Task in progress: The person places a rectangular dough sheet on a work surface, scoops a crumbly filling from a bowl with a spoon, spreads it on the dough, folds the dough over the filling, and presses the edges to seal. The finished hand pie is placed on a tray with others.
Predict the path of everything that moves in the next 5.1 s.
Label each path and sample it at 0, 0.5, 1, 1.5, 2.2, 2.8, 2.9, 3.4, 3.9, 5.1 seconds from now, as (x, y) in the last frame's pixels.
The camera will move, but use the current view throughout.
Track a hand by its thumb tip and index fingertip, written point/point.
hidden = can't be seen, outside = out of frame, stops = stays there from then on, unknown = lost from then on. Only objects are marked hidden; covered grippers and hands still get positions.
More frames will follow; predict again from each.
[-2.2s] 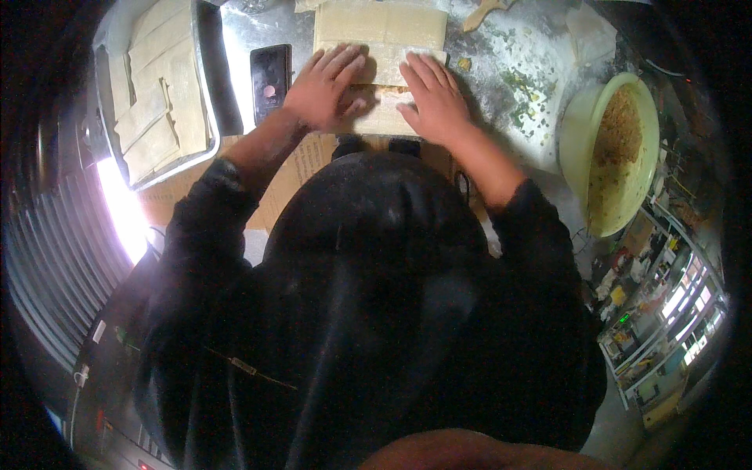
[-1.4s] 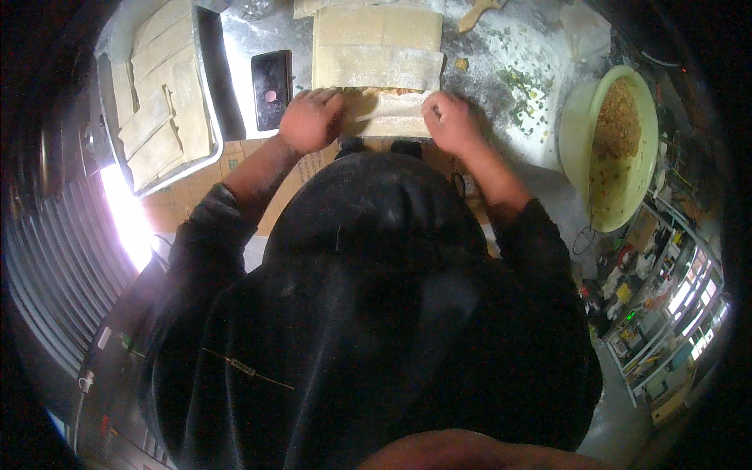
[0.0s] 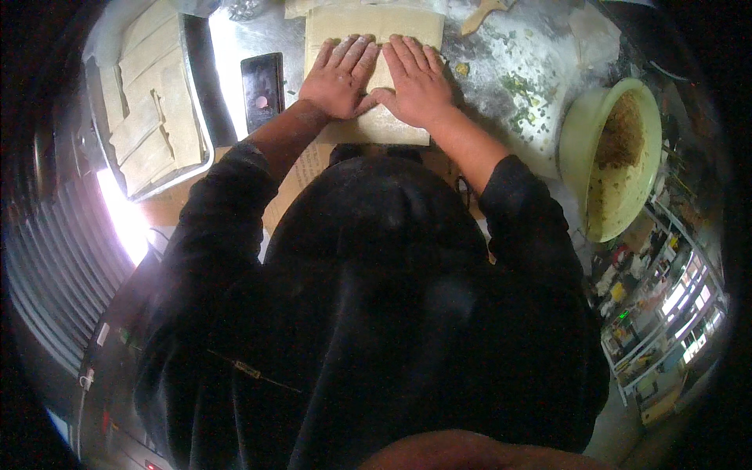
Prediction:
folded filled dough pie: (376, 70) (378, 72) (378, 71) (383, 62) (381, 95) (378, 126) (373, 129) (363, 156) (281, 144) (147, 81)
left hand: (382, 92)/(374, 43) (379, 95)/(374, 47) (381, 96)/(374, 44) (381, 71)/(373, 44) (335, 90)/(340, 75) (339, 102)/(341, 103) (334, 103)/(337, 101) (309, 139)/(314, 137) (247, 136)/(253, 124) (126, 104)/(124, 104)
right hand: (379, 86)/(390, 44) (376, 91)/(386, 48) (379, 84)/(390, 44) (394, 71)/(395, 50) (430, 96)/(429, 81) (429, 116)/(421, 105) (423, 118)/(419, 105) (412, 125)/(407, 103) (337, 120)/(330, 100) (400, 119)/(404, 124)

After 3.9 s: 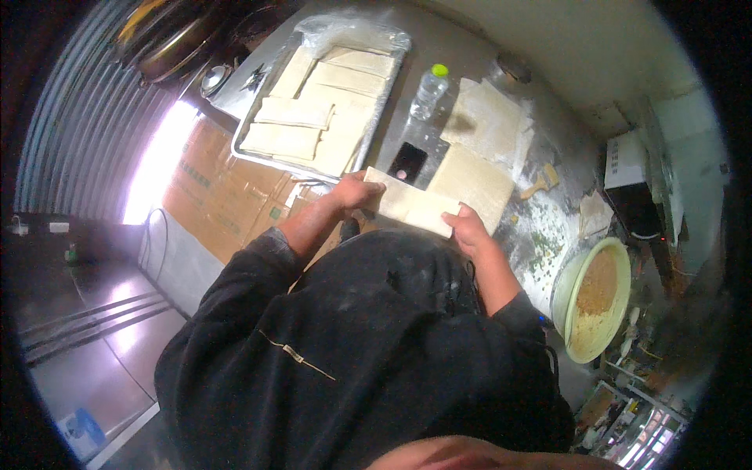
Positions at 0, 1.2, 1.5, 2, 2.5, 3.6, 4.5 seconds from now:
folded filled dough pie: (412, 203) (315, 95) (328, 88) stops
left hand: (382, 187)/(384, 184) (285, 92)/(280, 91) (341, 89)/(335, 77) (363, 109)/(364, 94) (417, 218)/(424, 207) (426, 224)/(430, 211) (427, 198)/(427, 187)
right hand: (441, 214)/(439, 201) (467, 238)/(465, 244) (462, 249)/(462, 258) (460, 267)/(469, 259) (464, 257)/(467, 249) (465, 252)/(465, 250) (483, 223)/(487, 224)

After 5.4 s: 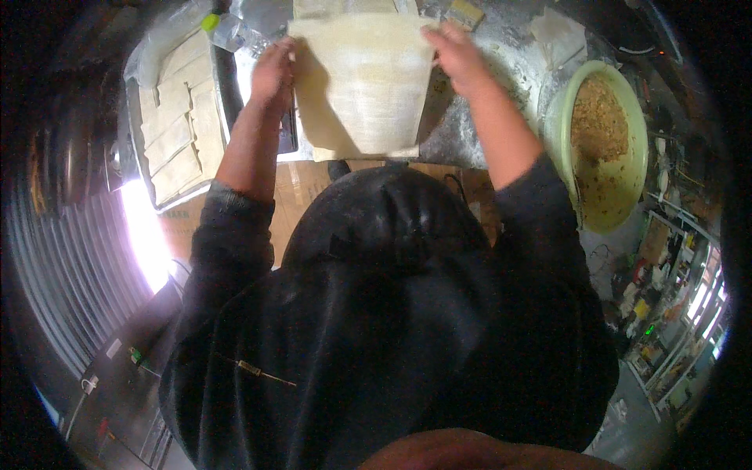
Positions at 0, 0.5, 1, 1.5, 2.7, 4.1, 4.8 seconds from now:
rectangular dough sheet: (362, 82) (365, 102) stops
metal spoon: hidden hidden hidden hidden (595, 115) (582, 146) (567, 154)
left hand: (288, 43)/(295, 46) (327, 119)/(318, 120) (333, 138)/(329, 132) (339, 155)/(337, 143) (335, 152)/(342, 146) (304, 144)/(291, 138) (292, 153)/(283, 137)
right hand: (419, 33)/(416, 32) (410, 97)/(417, 94) (418, 145)/(426, 142) (534, 199)/(543, 197) (583, 151)/(588, 132) (580, 172)/(581, 152) (571, 184)/(567, 169)

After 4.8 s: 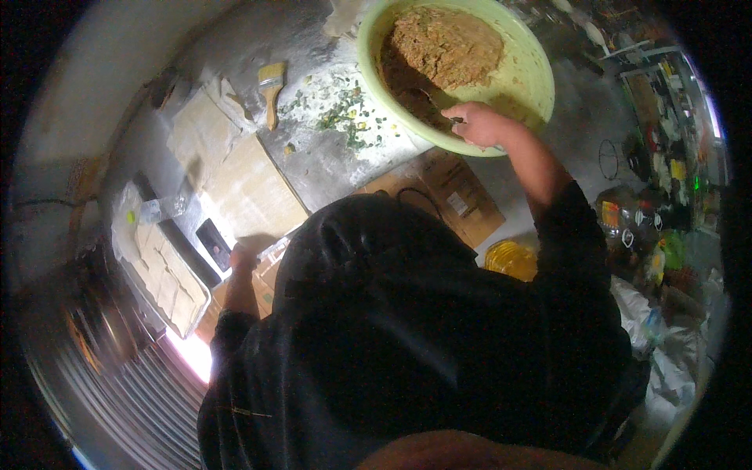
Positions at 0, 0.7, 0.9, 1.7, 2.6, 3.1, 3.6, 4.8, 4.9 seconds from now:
metal spoon: (432, 103) (461, 98) (474, 101) (446, 92) (341, 121) (279, 190) (262, 176) (241, 184) (244, 190)
scoop of crumbly brown filling: hidden (436, 87) (455, 96) (422, 80) (290, 115) (251, 189) (246, 200) stops
left hand: (259, 255)/(248, 246) (261, 253)/(249, 246) (259, 251)/(247, 247) (257, 242)/(251, 248) (265, 235)/(268, 239) (259, 238)/(259, 244) stops
right hand: (458, 127)/(448, 116) (493, 114)/(482, 105) (491, 118)/(486, 109) (483, 105)/(468, 100) (400, 145)/(379, 131) (309, 217)/(294, 199) (296, 213)/(289, 192) (263, 194)/(262, 181) (266, 194)/(262, 181)

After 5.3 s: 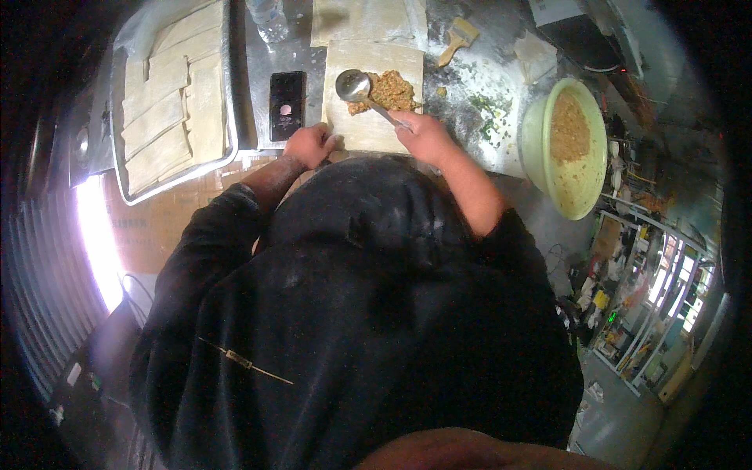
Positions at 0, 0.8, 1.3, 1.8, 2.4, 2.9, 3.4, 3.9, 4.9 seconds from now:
metal spoon: (371, 101) (402, 83) (383, 89) (363, 99) (402, 117) (393, 114) (413, 104) (417, 80) (417, 93)
right hand: (406, 128)/(400, 115) (424, 112)/(420, 100) (410, 116)/(404, 106) (395, 126)/(388, 109) (428, 149)/(418, 127) (420, 144)/(414, 125) (429, 132)/(425, 112) (434, 123)/(428, 98) (434, 140)/(425, 116)

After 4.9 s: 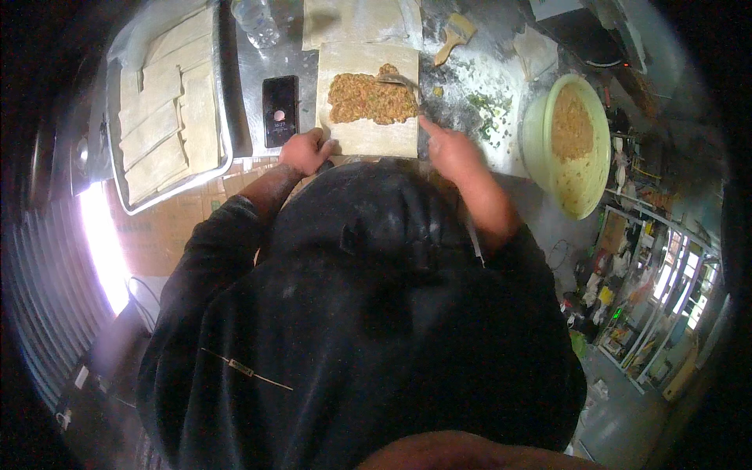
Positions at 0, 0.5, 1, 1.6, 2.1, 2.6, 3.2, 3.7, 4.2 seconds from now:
metal spoon: (412, 94) (379, 83) (367, 84) (415, 79) (402, 82) (383, 76) (412, 89) (571, 143) (566, 165)
right hand: (431, 142)/(422, 117) (408, 128)/(395, 108) (398, 123)/(380, 102) (453, 116)/(432, 99) (417, 120)/(412, 100) (408, 104)/(399, 89) (444, 116)/(430, 103) (555, 180)/(562, 164) (542, 192)/(554, 178)

